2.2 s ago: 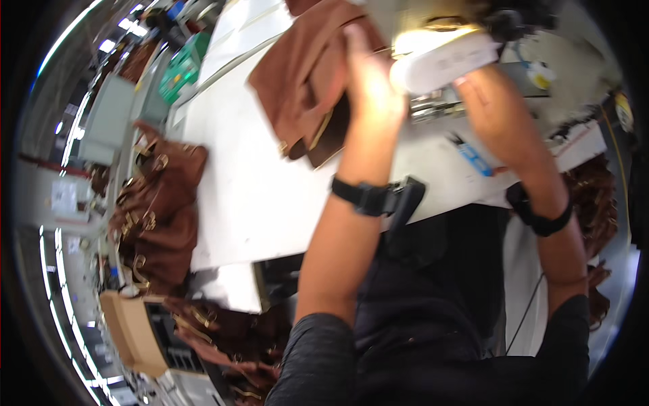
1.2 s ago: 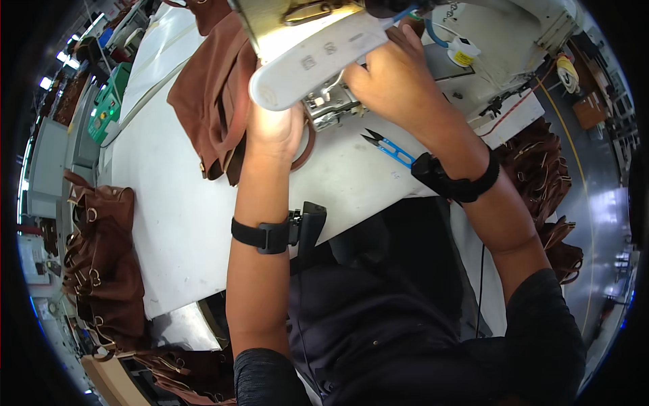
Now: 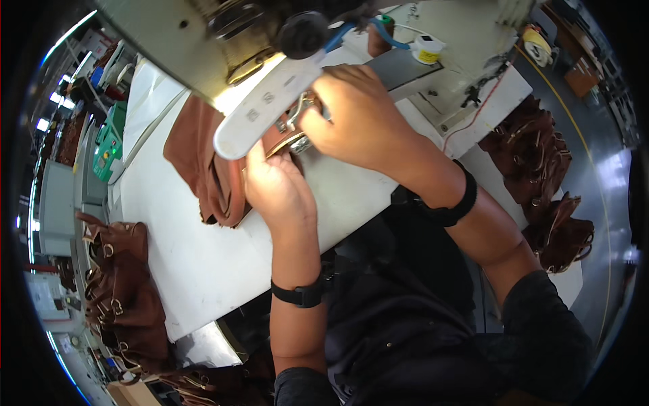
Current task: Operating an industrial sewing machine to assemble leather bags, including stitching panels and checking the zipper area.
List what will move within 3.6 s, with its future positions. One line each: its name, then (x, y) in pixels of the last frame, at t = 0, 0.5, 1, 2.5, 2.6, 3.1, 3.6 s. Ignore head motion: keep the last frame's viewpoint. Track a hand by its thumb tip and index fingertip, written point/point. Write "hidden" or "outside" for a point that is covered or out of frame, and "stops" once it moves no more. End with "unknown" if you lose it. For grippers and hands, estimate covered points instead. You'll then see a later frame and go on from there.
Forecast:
brown leather handbag with zipper: (208, 162) (215, 159) (235, 139) (214, 146) (212, 146) (212, 154) (205, 156)
left hand: (245, 131)/(247, 112) (225, 134)/(232, 119) (251, 114)/(276, 94) (250, 137)/(257, 119) (251, 136)/(256, 118) (262, 146)/(267, 130) (257, 152)/(265, 136)
right hand: (308, 111)/(315, 107) (268, 113)/(270, 107) (322, 84)/(306, 83) (296, 99)/(310, 101) (297, 95)/(311, 96) (301, 103)/(308, 94) (295, 106)/(302, 94)

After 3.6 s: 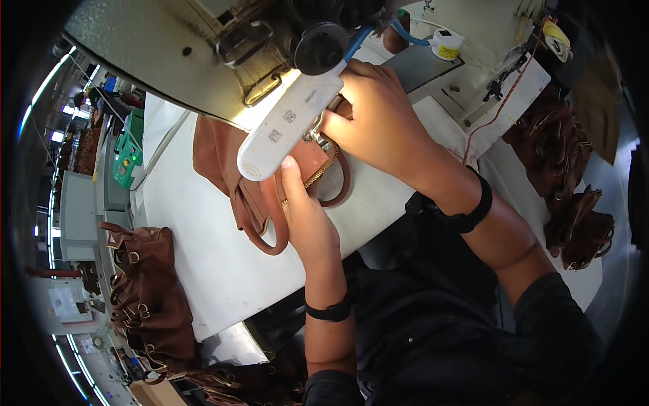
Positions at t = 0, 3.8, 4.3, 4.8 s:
brown leather handbag with zipper: (228, 165) (250, 156) (233, 157) (222, 160)
left hand: (280, 159)/(287, 141) (350, 144)/(346, 151) (299, 169)/(310, 145) (295, 176)/(306, 152)

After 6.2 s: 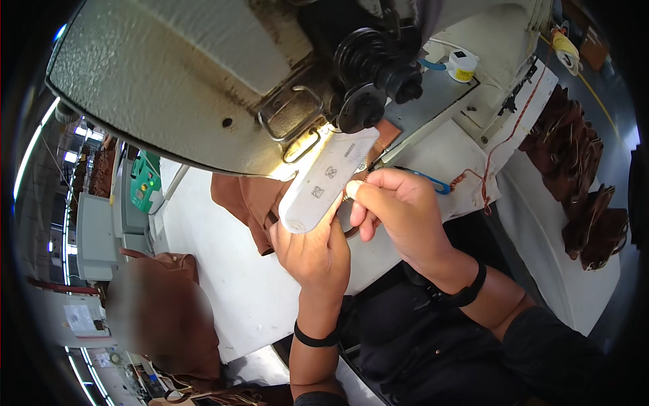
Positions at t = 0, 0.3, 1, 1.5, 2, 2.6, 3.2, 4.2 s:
brown leather handbag with zipper: (253, 203) (252, 203) (248, 204) (250, 200) (247, 200) (247, 192) (248, 186) (239, 181)
left hand: (323, 210)/(336, 195) (323, 204)/(331, 189) (329, 197)/(334, 187) (328, 197)/(333, 187) (326, 197)/(330, 188) (323, 197)/(330, 192) (319, 192)/(326, 184) (297, 193)/(296, 170)
right hand: (356, 186)/(354, 201) (356, 178)/(352, 198) (358, 168)/(368, 188) (363, 156)/(355, 152) (351, 158)/(343, 156) (353, 158)/(346, 154) (350, 157)/(345, 150) (383, 179)/(370, 170)

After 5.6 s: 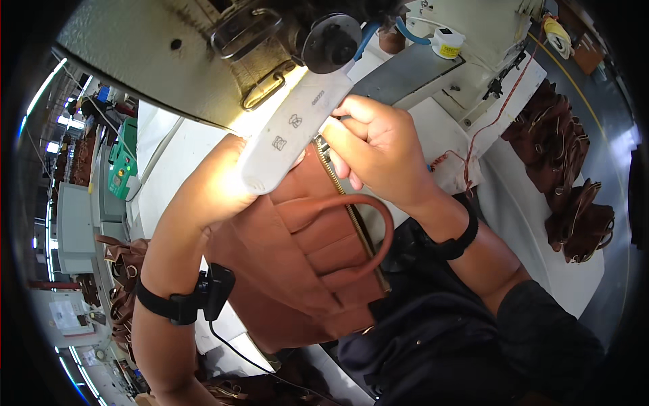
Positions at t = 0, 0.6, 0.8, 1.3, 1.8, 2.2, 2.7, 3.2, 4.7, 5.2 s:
brown leather handbag with zipper: (294, 254) (307, 259) (311, 263) (312, 262) (309, 263) (314, 263) (318, 270) (321, 264) stops
left hand: (302, 153)/(302, 153) (299, 161)/(299, 156) (292, 163)/(293, 160) (296, 157)/(296, 153) (293, 153)/(296, 157) (293, 153)/(296, 154) (306, 157)/(310, 147) (299, 156)/(300, 145) stops
right hand: (322, 123)/(318, 133) (366, 207)/(345, 186) (337, 202)/(321, 195) (332, 171)/(314, 184) (334, 200)/(323, 197) (344, 253)/(349, 222) (363, 224)/(356, 216) (375, 227)/(364, 220) (371, 232)/(374, 236) (369, 240)/(368, 233)

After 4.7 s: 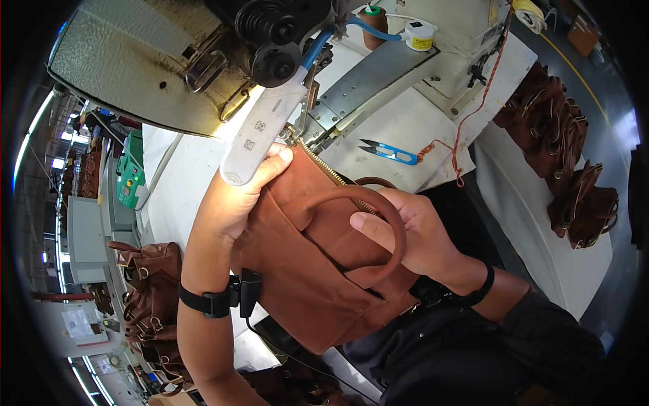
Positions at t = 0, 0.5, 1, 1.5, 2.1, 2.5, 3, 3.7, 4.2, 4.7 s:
brown leather handbag with zipper: (314, 256) (314, 255) (319, 255) (312, 253) (308, 249) (300, 247) (290, 232) (298, 223) (299, 225) (308, 238)
left hand: (285, 155)/(285, 151) (283, 157)/(284, 154) (288, 152)/(291, 139) (288, 153)/(294, 144) (281, 150)/(287, 130) (277, 147)/(283, 123) (269, 126)/(275, 121) (269, 111)/(273, 109) (264, 160)/(259, 139) (295, 192)/(278, 159)
right hand: (354, 220)/(359, 225) (352, 228)/(353, 222) (354, 221)/(356, 233) (357, 221)/(358, 228) (351, 217)/(360, 227) (338, 210)/(361, 223) (328, 186)/(336, 198) (325, 169)/(324, 179) (325, 162)/(324, 171) (339, 169)/(353, 193)

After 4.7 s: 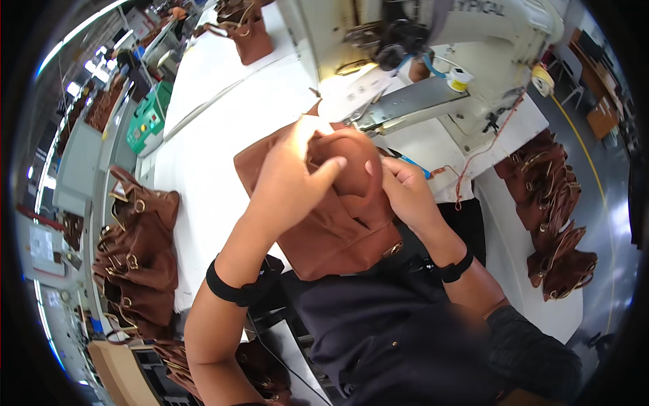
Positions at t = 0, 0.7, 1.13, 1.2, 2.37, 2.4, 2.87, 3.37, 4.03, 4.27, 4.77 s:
brown leather handbag with zipper: (330, 208) (323, 188) (330, 187) (329, 187) (335, 171) (335, 169) (331, 181) stops
left hand: (336, 163)/(330, 133) (318, 208)/(306, 153) (315, 189)/(311, 169) (311, 185)/(308, 166) (366, 229)/(349, 190) (366, 230)/(350, 192) (364, 224)/(372, 219) (365, 226)/(376, 218) (365, 228)/(371, 229) stops
right hand: (372, 160)/(375, 184) (379, 171)/(396, 191) (378, 171)/(381, 193) (377, 171)/(378, 192) (381, 211)/(381, 228) (383, 210)/(382, 228) (387, 204)/(386, 230) (388, 205)/(383, 232) (380, 208)/(384, 232) (382, 202)/(383, 231) (377, 213)/(380, 232)

